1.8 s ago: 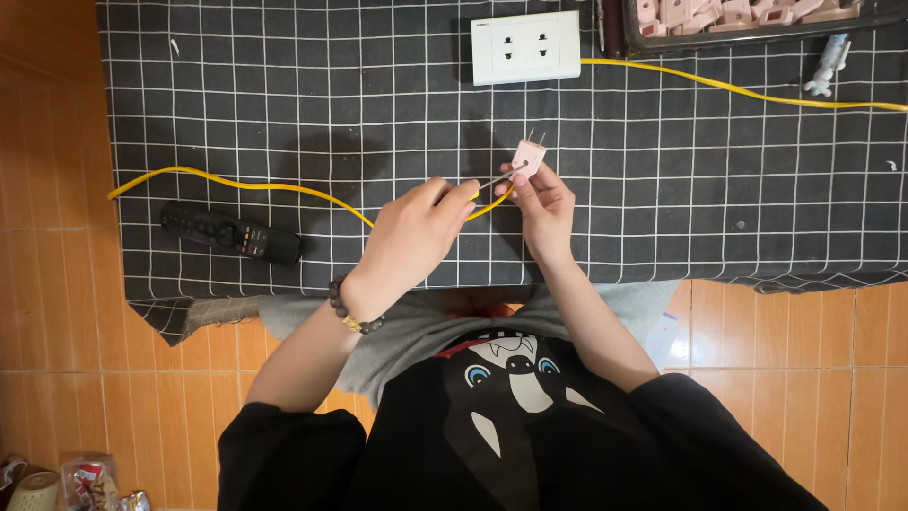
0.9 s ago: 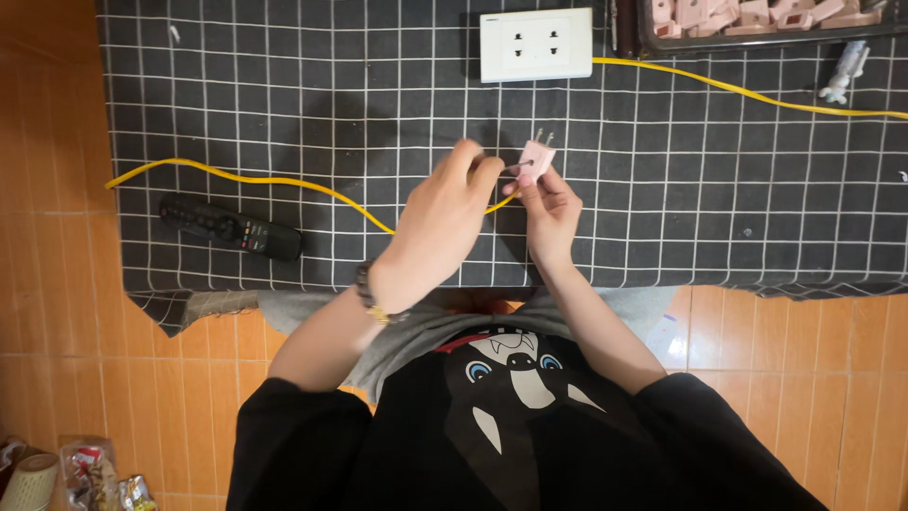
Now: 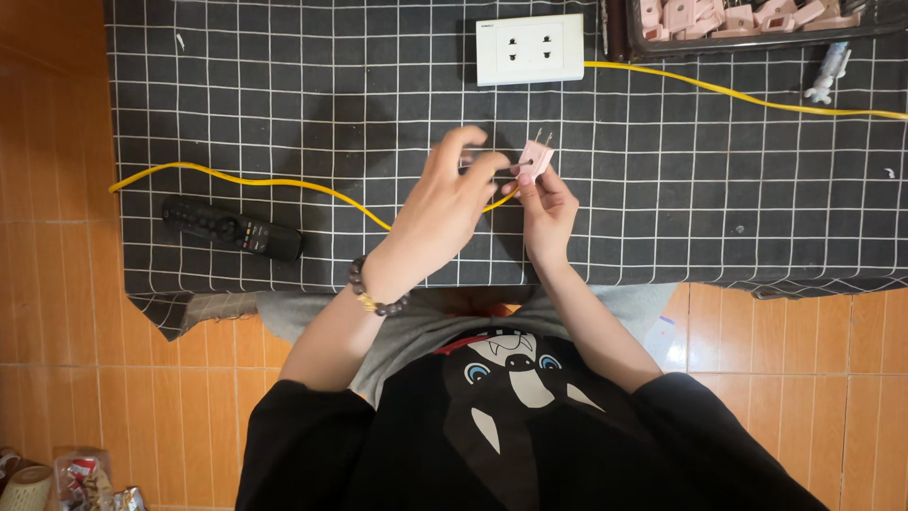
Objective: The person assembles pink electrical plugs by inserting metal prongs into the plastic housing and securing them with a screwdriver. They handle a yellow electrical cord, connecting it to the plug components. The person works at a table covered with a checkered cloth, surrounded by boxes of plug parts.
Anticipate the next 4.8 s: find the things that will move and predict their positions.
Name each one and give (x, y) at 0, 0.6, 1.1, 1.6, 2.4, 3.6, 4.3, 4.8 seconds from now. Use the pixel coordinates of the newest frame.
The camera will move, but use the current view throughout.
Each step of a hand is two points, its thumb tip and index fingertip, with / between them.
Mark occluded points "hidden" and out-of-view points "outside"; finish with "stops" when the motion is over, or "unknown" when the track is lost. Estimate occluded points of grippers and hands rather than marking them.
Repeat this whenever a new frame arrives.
yellow and blue screwdriver: (491, 166) (506, 168) (496, 169) (485, 173) (483, 136) (428, 116) stops
pink plug cover: (532, 160) (535, 160) (530, 160) (527, 161) (535, 154) (531, 157) (485, 130) (483, 142)
left hand: (486, 181)/(500, 165) (498, 170)/(482, 173) (480, 177)/(485, 173) (492, 185)/(486, 165) (474, 177)/(484, 155) (521, 189)/(540, 159) (495, 156)/(497, 137) (507, 193)/(507, 183)

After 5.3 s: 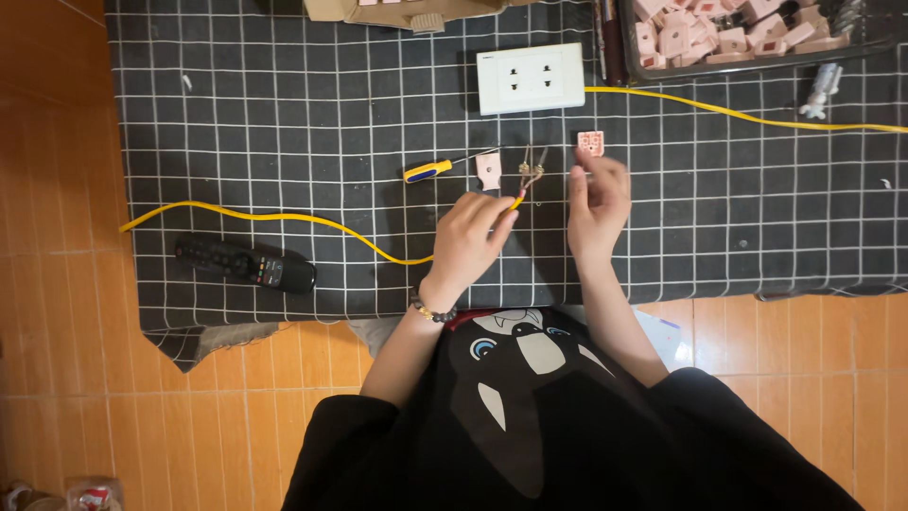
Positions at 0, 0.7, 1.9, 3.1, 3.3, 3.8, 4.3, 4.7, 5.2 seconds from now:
yellow and blue screwdriver: (445, 165) (441, 167) (502, 171) (486, 193) (481, 194) (500, 219) (497, 212) (506, 223) (482, 207)
metal plug prong: (526, 163) (532, 139) (525, 158) (520, 157) (520, 150) (522, 150) (515, 138) (526, 126) (526, 126)
metal plug prong: (541, 165) (544, 143) (537, 153) (531, 156) (532, 152) (534, 152) (536, 157) stops
left hand: (515, 212)/(514, 202) (422, 180)/(431, 163) (467, 185)/(481, 176) (472, 179)/(460, 198) (489, 201)/(468, 190) (494, 217)/(487, 207) (492, 209)/(487, 201) (505, 225)/(502, 209) (474, 209)/(470, 196)
right hand: (578, 168)/(581, 147) (559, 135)/(551, 131) (535, 145)/(530, 142) (528, 148)/(525, 144) (536, 141)/(531, 139) (537, 144)/(540, 146) (513, 162)/(519, 155) (542, 139)/(529, 138) (534, 144)/(528, 146)

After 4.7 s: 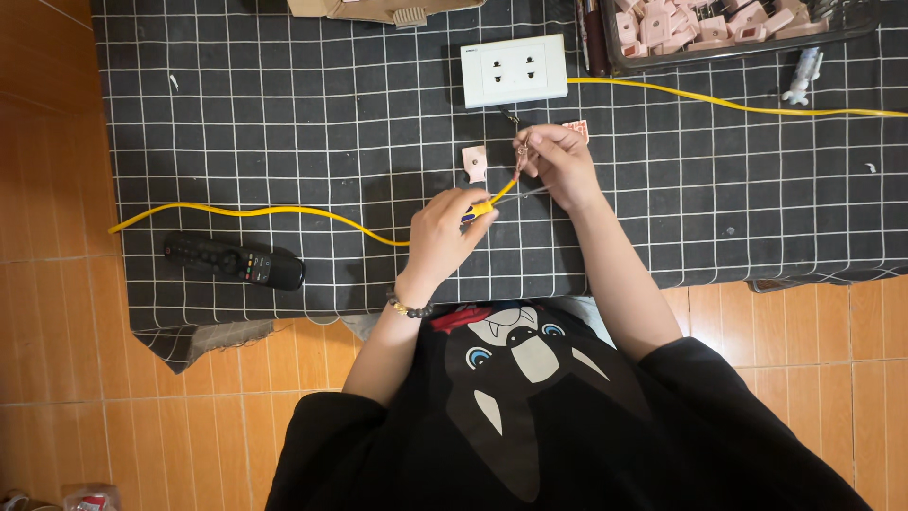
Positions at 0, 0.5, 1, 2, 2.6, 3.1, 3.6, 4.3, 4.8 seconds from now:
yellow and blue screwdriver: (487, 206) (461, 189) (471, 175) (463, 187) (488, 180) (483, 169) (501, 184) (422, 152) (385, 129)
yellow electrical cord: (315, 212) (316, 212) (317, 213) (315, 213) (314, 213) (312, 219) (318, 219) (299, 236) (290, 230)
metal plug prong: (524, 149) (521, 150) (519, 151) (521, 149) (521, 150) (508, 167) (511, 169) (522, 149) (505, 141)
left hand: (491, 214)/(488, 198) (460, 199)/(455, 185) (455, 187)/(461, 175) (451, 178)/(450, 187) (508, 177)/(500, 174) (494, 167)/(487, 170) (509, 184)/(501, 185) (430, 154)/(423, 153) (434, 147)/(444, 124)
right hand: (527, 128)/(513, 127) (519, 134)/(513, 136) (513, 138)/(511, 137) (514, 134)/(513, 133) (521, 132)/(515, 131) (502, 151)/(503, 153) (501, 148)/(501, 151) (520, 129)/(516, 132) (504, 148)/(502, 121)

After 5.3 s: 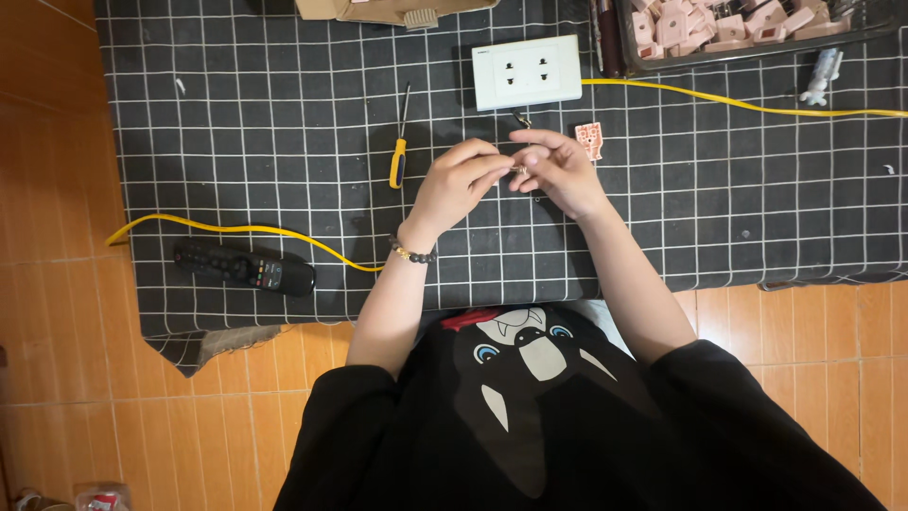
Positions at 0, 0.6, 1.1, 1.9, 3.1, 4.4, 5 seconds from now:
yellow and blue screwdriver: (400, 142) (400, 142) (400, 142) (400, 142) (456, 124) (491, 153) (490, 150)
pink plug housing base: (589, 139) (584, 134) (535, 159) (525, 175) (545, 145) stops
metal plug prong: (519, 169) (494, 138) (503, 147) (506, 172) (531, 130) stops
left hand: (506, 166)/(515, 164) (476, 142)/(487, 135) (485, 152)/(498, 146) (497, 162)/(509, 166) (395, 133)/(418, 113) (488, 158)/(476, 149) (482, 158)/(492, 146)
right hand: (523, 154)/(511, 133) (567, 135)/(583, 109) (518, 167)/(518, 139) (515, 167)/(503, 161) (539, 134)/(536, 114) (536, 136)/(557, 116) (534, 142)/(550, 128)

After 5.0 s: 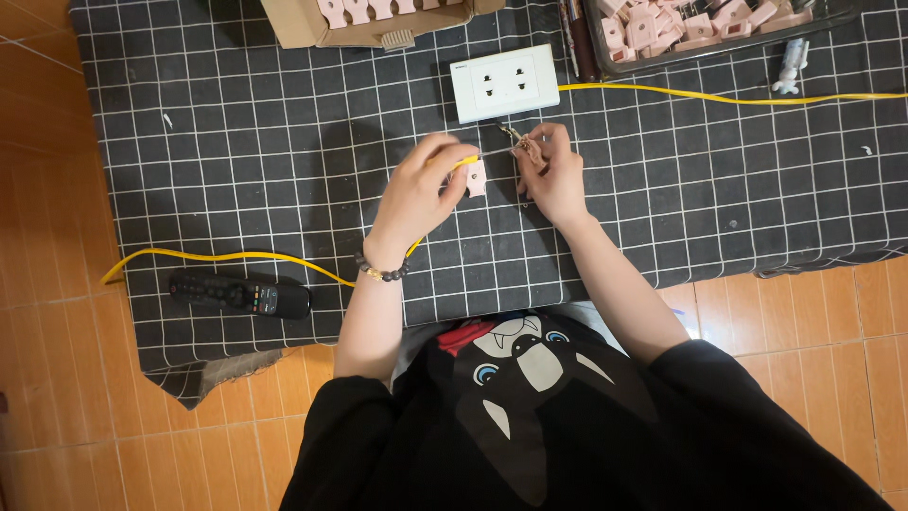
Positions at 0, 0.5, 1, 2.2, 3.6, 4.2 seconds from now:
yellow and blue screwdriver: (472, 159) (471, 159) (481, 155) (378, 124) (382, 137) (382, 137)
pink plug housing base: (529, 150) (529, 152) (531, 154) (557, 128) (546, 134) (515, 152)
metal plug prong: (506, 129) (506, 129) (506, 129) (506, 129) (507, 153) (496, 155)
metal plug prong: (518, 139) (515, 139) (515, 140) (555, 110) (541, 116) (505, 137)
left hand: (467, 167)/(475, 155) (463, 168)/(479, 146) (466, 168)/(485, 155) (375, 126)/(368, 103) (506, 160)/(502, 155) (482, 150)/(492, 151)
right hand: (518, 148)/(532, 133) (519, 153)/(529, 137) (518, 155)/(520, 139) (554, 121)/(567, 100) (537, 123)/(537, 107) (501, 165)/(496, 130)

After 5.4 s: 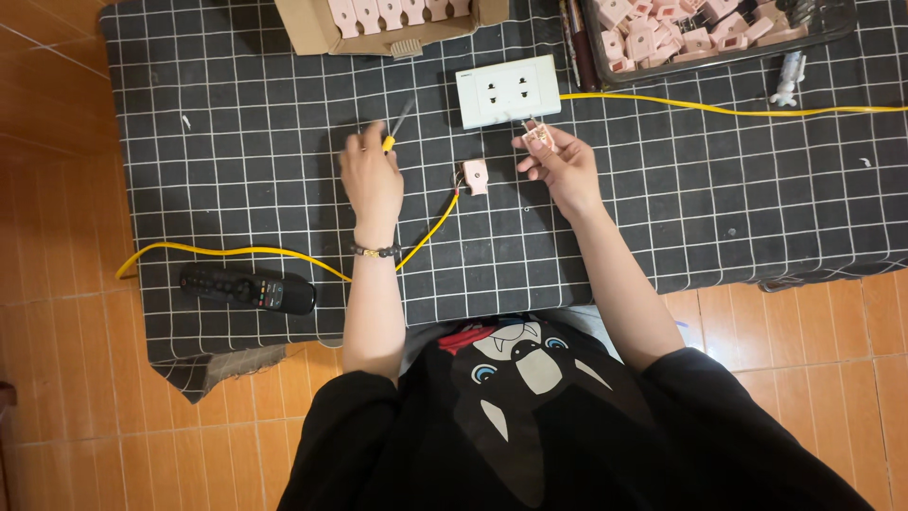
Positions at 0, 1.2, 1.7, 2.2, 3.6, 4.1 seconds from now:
yellow and blue screwdriver: (390, 141) (471, 156) (476, 155) (474, 160) (478, 142) (477, 145)
left hand: (388, 154)/(377, 124) (464, 157)/(460, 152) (472, 152)/(462, 157) (471, 159)/(461, 163) (474, 139)/(471, 132) (472, 140)/(467, 139)

